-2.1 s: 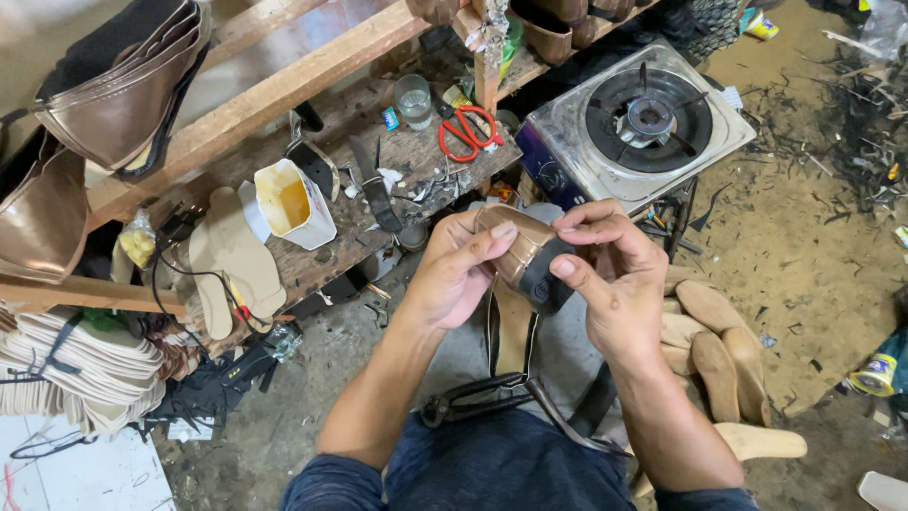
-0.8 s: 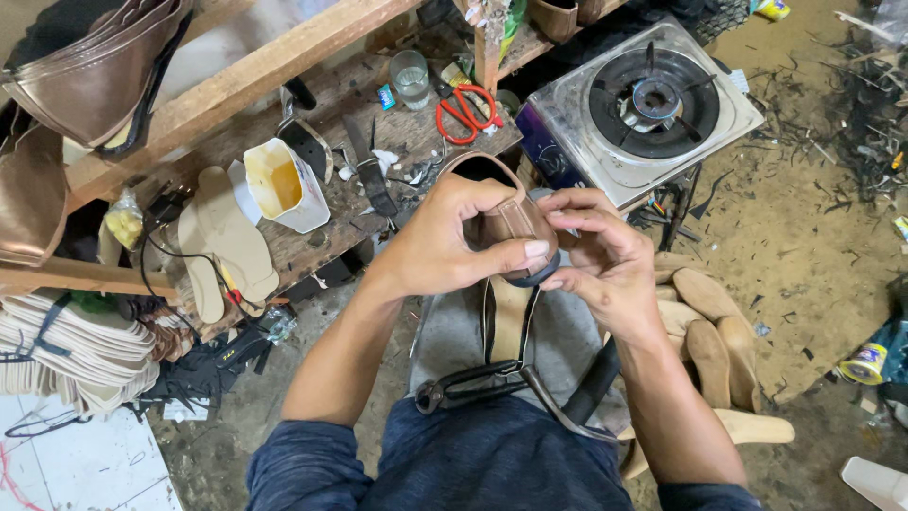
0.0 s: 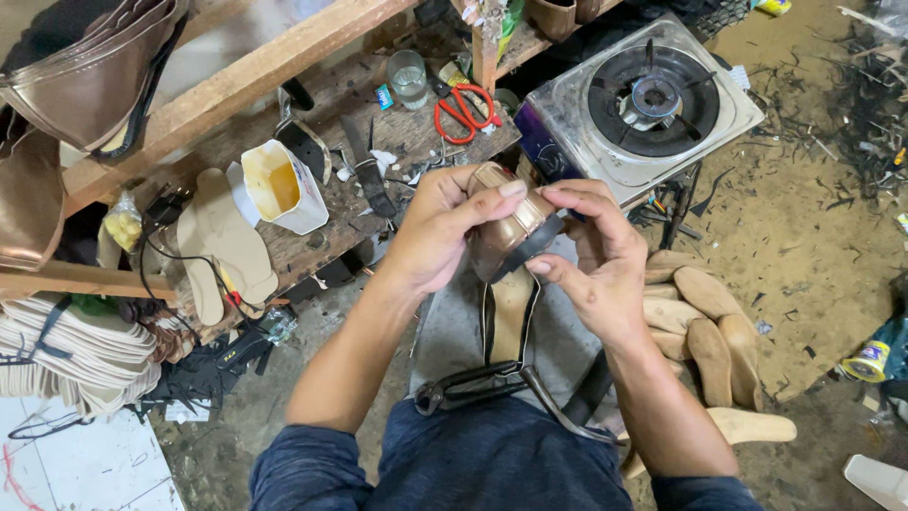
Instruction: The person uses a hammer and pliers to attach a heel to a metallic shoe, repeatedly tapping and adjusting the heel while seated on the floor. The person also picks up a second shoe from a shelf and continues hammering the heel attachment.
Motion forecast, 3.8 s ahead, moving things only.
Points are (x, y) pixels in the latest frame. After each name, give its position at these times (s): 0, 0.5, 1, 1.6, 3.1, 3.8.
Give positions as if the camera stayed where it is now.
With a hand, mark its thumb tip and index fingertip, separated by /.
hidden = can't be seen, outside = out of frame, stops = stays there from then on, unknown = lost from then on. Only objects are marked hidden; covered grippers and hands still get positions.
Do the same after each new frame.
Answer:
bronze shoe with black sole: (508, 224) (511, 239) (490, 213) (476, 241) (492, 203) (474, 194)
left hand: (509, 193)/(516, 196) (507, 195)/(514, 201) (487, 222)/(496, 187) (491, 262)/(496, 248) (423, 184)/(419, 165) (429, 202)/(467, 184)
right hand: (528, 268)/(549, 197) (530, 271)/(548, 224) (515, 259)/(519, 196) (512, 265)/(496, 220) (475, 256)/(530, 198) (465, 255)/(532, 176)

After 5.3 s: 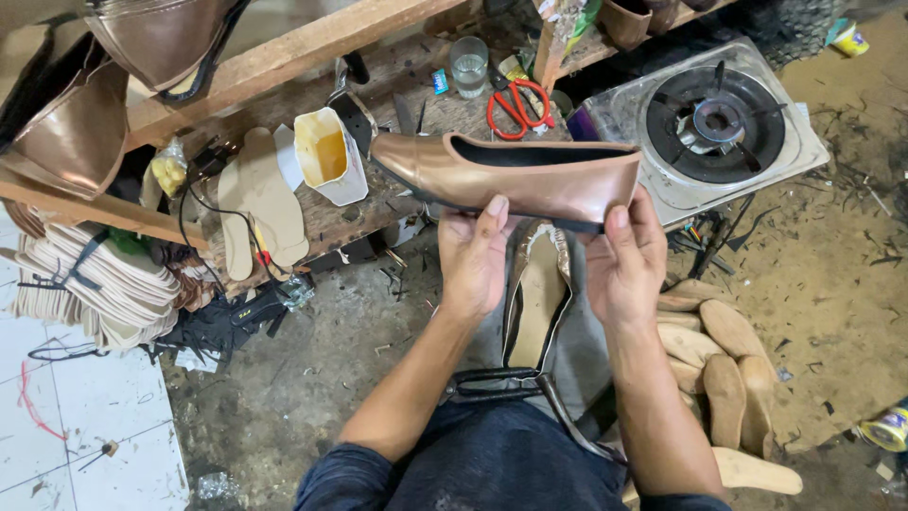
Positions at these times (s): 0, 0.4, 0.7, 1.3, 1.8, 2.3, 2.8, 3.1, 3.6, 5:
bronze shoe with black sole: (508, 179) (531, 182) (516, 175) (502, 148) (504, 150) (522, 144) (557, 173) (564, 201) (558, 210) (615, 148)
left hand: (501, 205)/(486, 177) (545, 218)/(482, 169) (461, 154)/(504, 134) (459, 125)/(516, 105) (462, 132)/(515, 108) (479, 142)/(528, 115) (512, 178)/(508, 154) (568, 202)/(572, 188) (563, 192)/(567, 189) (553, 221)/(534, 228)
right hand: (623, 210)/(618, 175) (639, 207)/(611, 175) (566, 257)/(583, 202) (573, 245)/(565, 231) (563, 246)/(554, 234) (537, 221)/(586, 176) (577, 215)/(626, 157) (564, 246)/(613, 185) (569, 250)/(609, 193) (576, 252)/(616, 196)

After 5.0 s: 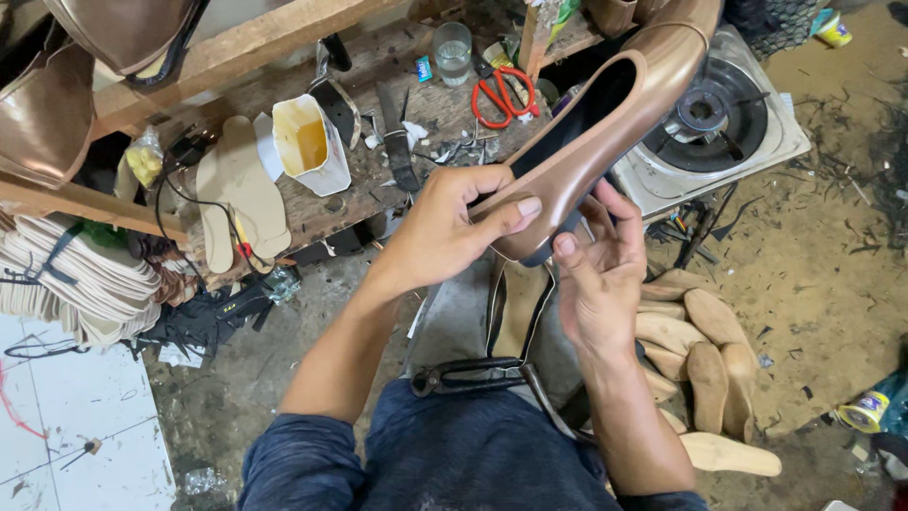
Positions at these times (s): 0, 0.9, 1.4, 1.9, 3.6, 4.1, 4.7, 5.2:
bronze shoe with black sole: (596, 135) (626, 121) (562, 135) (569, 194) (542, 248) (540, 247) (540, 244) (570, 238)
left hand: (534, 210)/(516, 217) (534, 217)/(523, 210) (533, 222)/(535, 212) (556, 216)/(559, 171) unknown
right hand: (558, 241)/(598, 184) (554, 245)/(605, 190) (506, 268)/(591, 191) (546, 263)/(610, 211) (533, 308)/(572, 282) (527, 308)/(569, 278) (528, 302)/(571, 273) (542, 311)/(598, 282)

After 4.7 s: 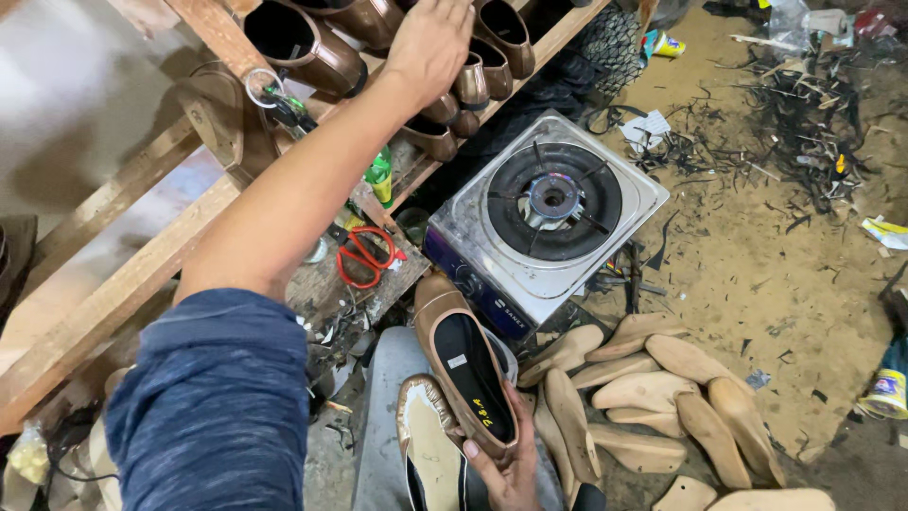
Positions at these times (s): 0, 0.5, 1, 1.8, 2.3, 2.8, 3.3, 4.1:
bronze shoe with black sole: (465, 369) (487, 358) (355, 381) (595, 217) hidden hidden hidden hidden
bronze shoe upper on wooden last: (431, 447) (431, 447) (431, 447) (431, 447) (439, 421) (432, 422) (453, 452) (392, 413)
left hand: (449, 45)/outside (402, 286)/(397, 238) (282, 383)/(361, 330) (393, 373)/(399, 343) (418, 400)/(417, 371) (417, 399)/(416, 371) (454, 388)/(450, 352) (364, 393)/(355, 336)
right hand: (471, 442)/(509, 385) (484, 454)/(533, 392) (402, 478)/(425, 445) (623, 320)/(668, 296) unknown

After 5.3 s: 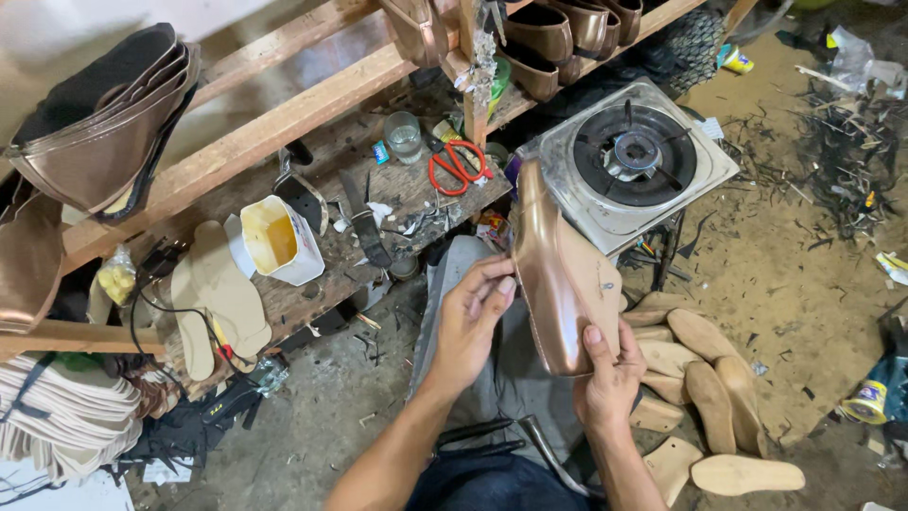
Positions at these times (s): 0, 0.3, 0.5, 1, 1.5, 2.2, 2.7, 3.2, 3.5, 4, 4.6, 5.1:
bronze shoe upper on wooden last: (562, 277) (541, 293) (528, 310) (540, 341) (520, 348) (532, 313) (501, 335) (513, 335) (508, 339) (503, 312) (501, 315) (519, 319)
black metal pliers: (471, 440) (471, 440) (471, 440) (471, 440) (471, 440) (471, 440) (471, 440) (471, 440) (471, 440) (447, 447) (514, 400) (571, 362)
left hand: (512, 288)/(513, 267) (507, 299)/(488, 292) (498, 314)/(478, 311) (505, 349)/(515, 306) (497, 336)/(508, 320) (521, 350)/(505, 286) (506, 313)/(500, 260) (497, 322)/(492, 297) (487, 313)/(492, 296) (516, 301)/(507, 235) (511, 306)/(506, 247) (530, 340)/(534, 283)
right hand: (589, 333)/(597, 310) (574, 344)/(589, 319) (569, 350)/(576, 327) (584, 331)/(563, 328) (563, 334)/(544, 338) (546, 321)/(558, 278) (529, 322)/(530, 295) (542, 317)/(539, 292) (541, 320)/(537, 295) (475, 438)/(475, 417) (515, 418)/(508, 400) (564, 379)/(545, 368)

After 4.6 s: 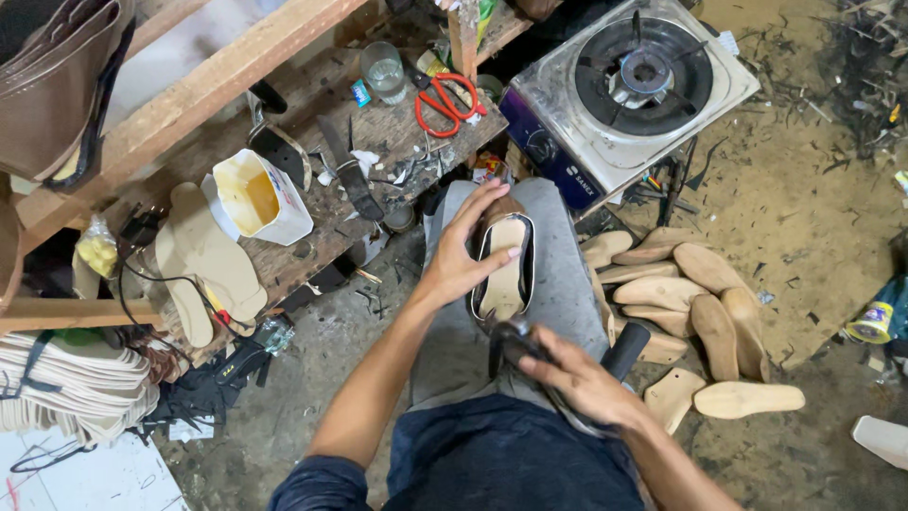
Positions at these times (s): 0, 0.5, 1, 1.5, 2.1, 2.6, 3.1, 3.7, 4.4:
bronze shoe upper on wooden last: (502, 263) (521, 265) (509, 273) (509, 278) (505, 285) (509, 281) (493, 282) (503, 294) (484, 264)
black metal pliers: (519, 348) (578, 308) (538, 275) (520, 399) stops
left hand: (513, 252)/(505, 190) (533, 286)/(536, 226) (519, 268)/(523, 212) (515, 267)/(512, 209) (502, 263)/(503, 213) (525, 297)/(514, 235) (501, 263)/(485, 202) (507, 275)/(502, 213) (482, 221)/(464, 166)
right hand: (521, 363)/(513, 346) (570, 323)/(550, 313) (522, 287)/(530, 290) (516, 304)/(531, 268) (519, 280)/(527, 295) (524, 277)/(552, 295) (489, 299)/(514, 241) (499, 267)/(515, 215) (562, 256)/(565, 231)

